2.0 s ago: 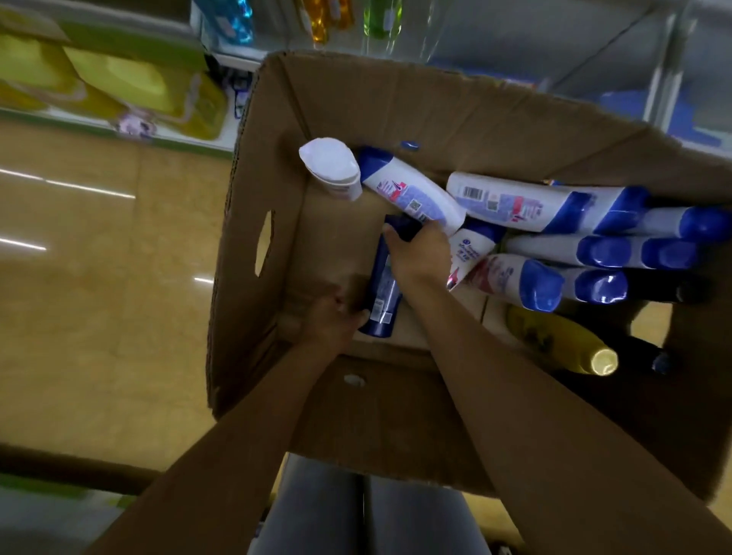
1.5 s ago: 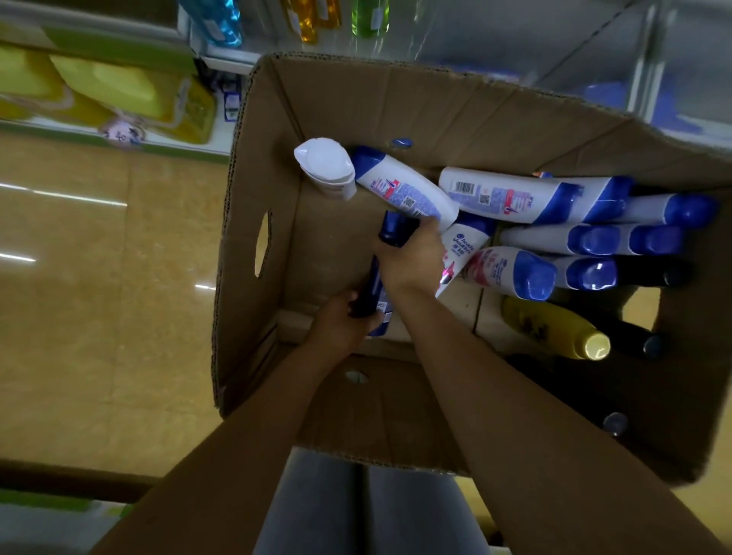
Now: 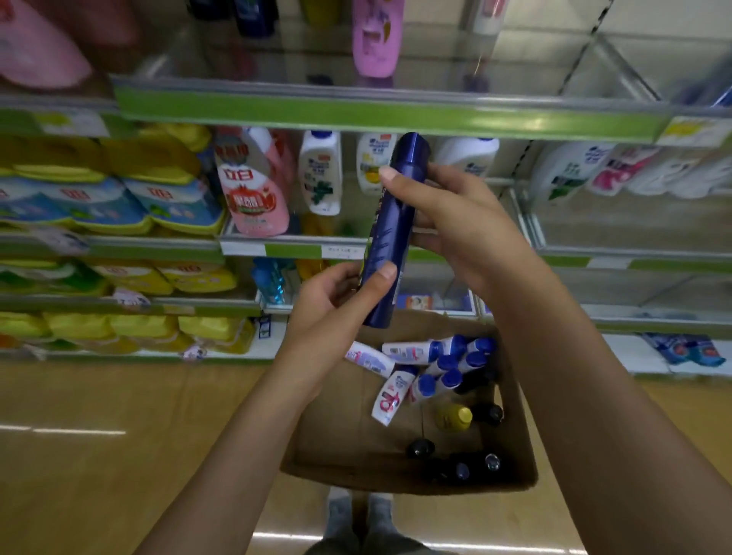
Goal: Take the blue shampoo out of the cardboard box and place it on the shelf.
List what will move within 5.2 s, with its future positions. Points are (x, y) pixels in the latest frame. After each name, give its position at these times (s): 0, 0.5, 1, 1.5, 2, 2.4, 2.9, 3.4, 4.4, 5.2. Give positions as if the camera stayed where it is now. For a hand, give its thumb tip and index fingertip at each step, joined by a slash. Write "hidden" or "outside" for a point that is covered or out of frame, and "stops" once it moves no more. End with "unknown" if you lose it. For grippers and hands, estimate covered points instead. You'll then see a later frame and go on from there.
dark blue Clear shampoo bottle with lime label: (393, 231) (389, 189) (404, 161) (404, 138) (326, 128) (200, 37) outside outside outside outside
left hand: (395, 266)/(393, 262) (397, 242)/(391, 222) (396, 239)/(386, 207) (394, 228)/(379, 183) (322, 200)/(317, 163) (180, 105)/(168, 66) (152, 38)/(153, 10) (174, 29)/(176, 13) (190, 18)/outside (174, 16)/outside
right hand: (375, 177)/(387, 176) (392, 130)/(379, 120) (421, 100)/(402, 81) (435, 23)/(411, 26) (327, 22)/(308, 21) outside outside outside outside outside

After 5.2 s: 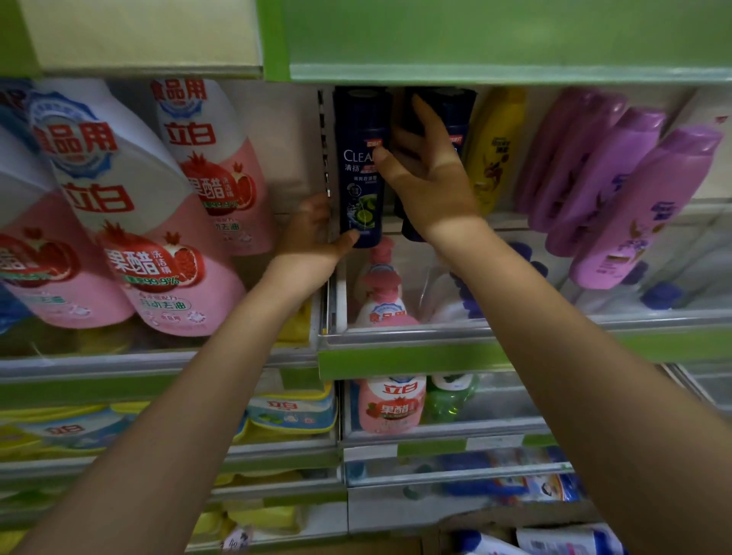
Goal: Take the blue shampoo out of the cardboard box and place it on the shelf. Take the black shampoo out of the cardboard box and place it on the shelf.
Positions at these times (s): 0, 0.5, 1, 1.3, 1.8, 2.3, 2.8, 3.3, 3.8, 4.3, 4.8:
dark blue Clear shampoo bottle with lime label: (361, 169) (365, 188) stops
left hand: (358, 234)/(344, 201) (519, 346)/(495, 301) outside outside outside outside outside outside outside outside outside
right hand: (382, 158)/(415, 110) (576, 274)/(582, 219) outside outside outside outside outside outside outside outside outside

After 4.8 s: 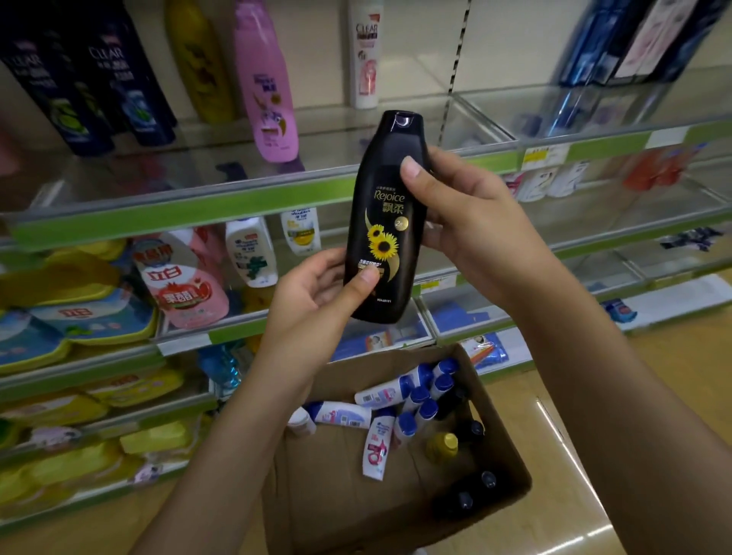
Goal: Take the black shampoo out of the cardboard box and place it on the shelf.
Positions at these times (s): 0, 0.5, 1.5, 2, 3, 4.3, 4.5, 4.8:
black Rejoice shampoo bottle with sunflowers: (388, 217) (389, 156) (352, 82) (333, 67) (319, 53) stops
left hand: (379, 271)/(370, 246) (381, 215)/(371, 181) (349, 124)/(335, 110) (321, 120)/(318, 97) (311, 94)/(305, 86) (391, 73)/(352, 60) (386, 80)/(344, 65) (384, 86)/(353, 77)
right hand: (402, 173)/(381, 158) (406, 119)/(390, 105) (357, 71)/(351, 50) (337, 49)/(331, 30) (320, 34)/(317, 22) (391, 1)/outside (385, 4)/outside (374, 12)/outside

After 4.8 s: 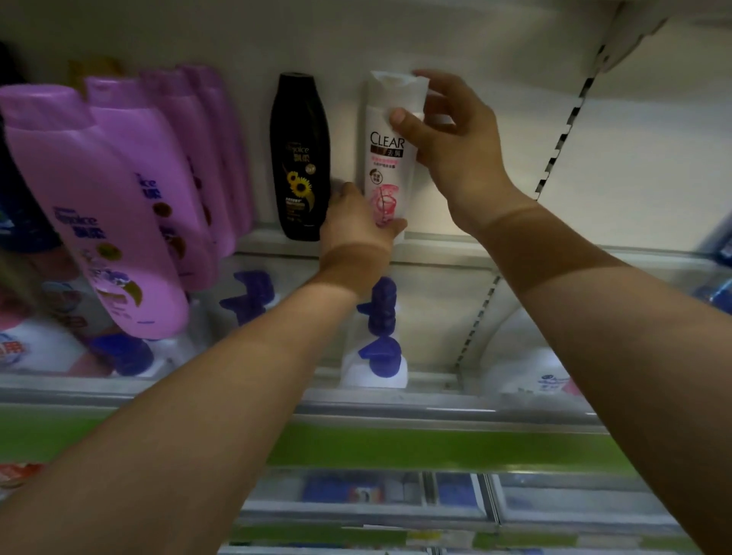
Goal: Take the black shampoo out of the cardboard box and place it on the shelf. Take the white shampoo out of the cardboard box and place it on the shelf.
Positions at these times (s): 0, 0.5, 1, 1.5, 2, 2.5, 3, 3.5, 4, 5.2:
black Rejoice shampoo bottle with sunflowers: (300, 158) (300, 158) (300, 158) (300, 158) (300, 158) (300, 158) (300, 158) (302, 151) (326, 153) (326, 171)
white Clear shampoo bottle with pink label: (391, 156) (440, 158) (449, 162) (447, 165) (451, 162) (448, 161) (438, 175) stops
left hand: (403, 217)/(361, 194) (445, 220)/(405, 205) (434, 218)/(388, 205) (333, 192)/(270, 175) (459, 218)/(421, 205) (449, 214)/(408, 206) (327, 206)/(272, 185) (323, 205)/(276, 184) (343, 208)/(299, 184) (124, 536)/(120, 420)
right hand: (392, 115)/(410, 85) (453, 123)/(453, 95) (457, 120)/(480, 83) (466, 116)/(500, 85) (474, 126)/(484, 100) (469, 121)/(486, 94) (410, 105)/(422, 84) (296, 116)/(315, 91) (324, 116)/(342, 89) (233, 528)/(262, 466)

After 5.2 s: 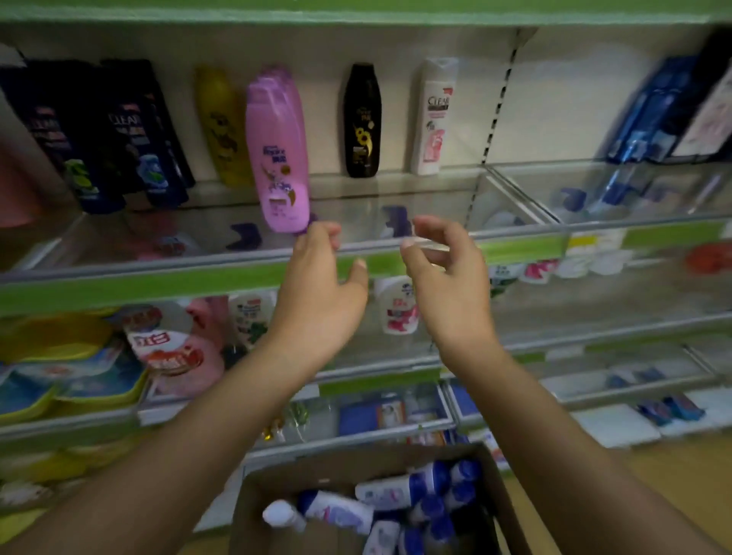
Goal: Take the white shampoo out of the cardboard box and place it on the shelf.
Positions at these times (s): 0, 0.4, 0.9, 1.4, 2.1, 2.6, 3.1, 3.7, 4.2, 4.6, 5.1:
white Head & Shoulders bottle with blue cap: (409, 542) (409, 542) (409, 542) (405, 538) (418, 545) (446, 498) (522, 391) (619, 335) (576, 311) (568, 278) (567, 149)
left hand: (363, 253)/(342, 219) (357, 448)/(345, 413) outside outside outside (406, 543)/(401, 502) (525, 470)/(482, 445) (662, 426)/(620, 410) (621, 418)/(569, 371) (567, 358)/(559, 326) (565, 212)/(543, 186)
right hand: (408, 236)/(411, 218) (415, 413)/(415, 385) (413, 548)/(414, 531) (396, 543)/(415, 520) (421, 540)/(437, 520) (485, 457)/(485, 445) (561, 331)/(530, 330) (652, 265)/(604, 265) (618, 244)/(572, 221) (617, 214)/(585, 210) (602, 110)/(581, 89)

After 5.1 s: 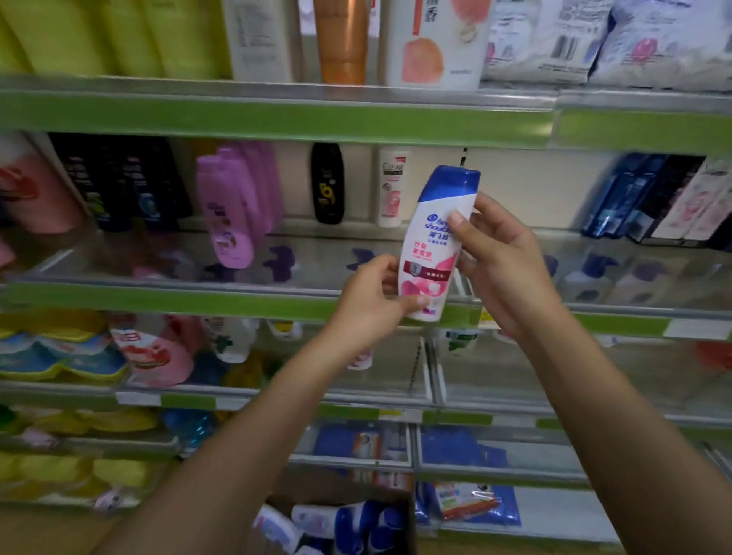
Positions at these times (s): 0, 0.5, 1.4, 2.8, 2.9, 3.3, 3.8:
white Head & Shoulders bottle with blue cap: (437, 243) (444, 211) (444, 182) (434, 199) (434, 199) (434, 199) hidden
left hand: (430, 299)/(418, 271) (442, 259)/(435, 238) (441, 217)/(432, 205) (334, 315)/(328, 294) (295, 346)/(293, 329) (176, 499)/(184, 478) outside
right hand: (449, 218)/(444, 195) (454, 203)/(454, 181) (453, 171)/(459, 159) (360, 281)/(369, 254) (331, 314)/(340, 286) (234, 462)/(247, 433) outside

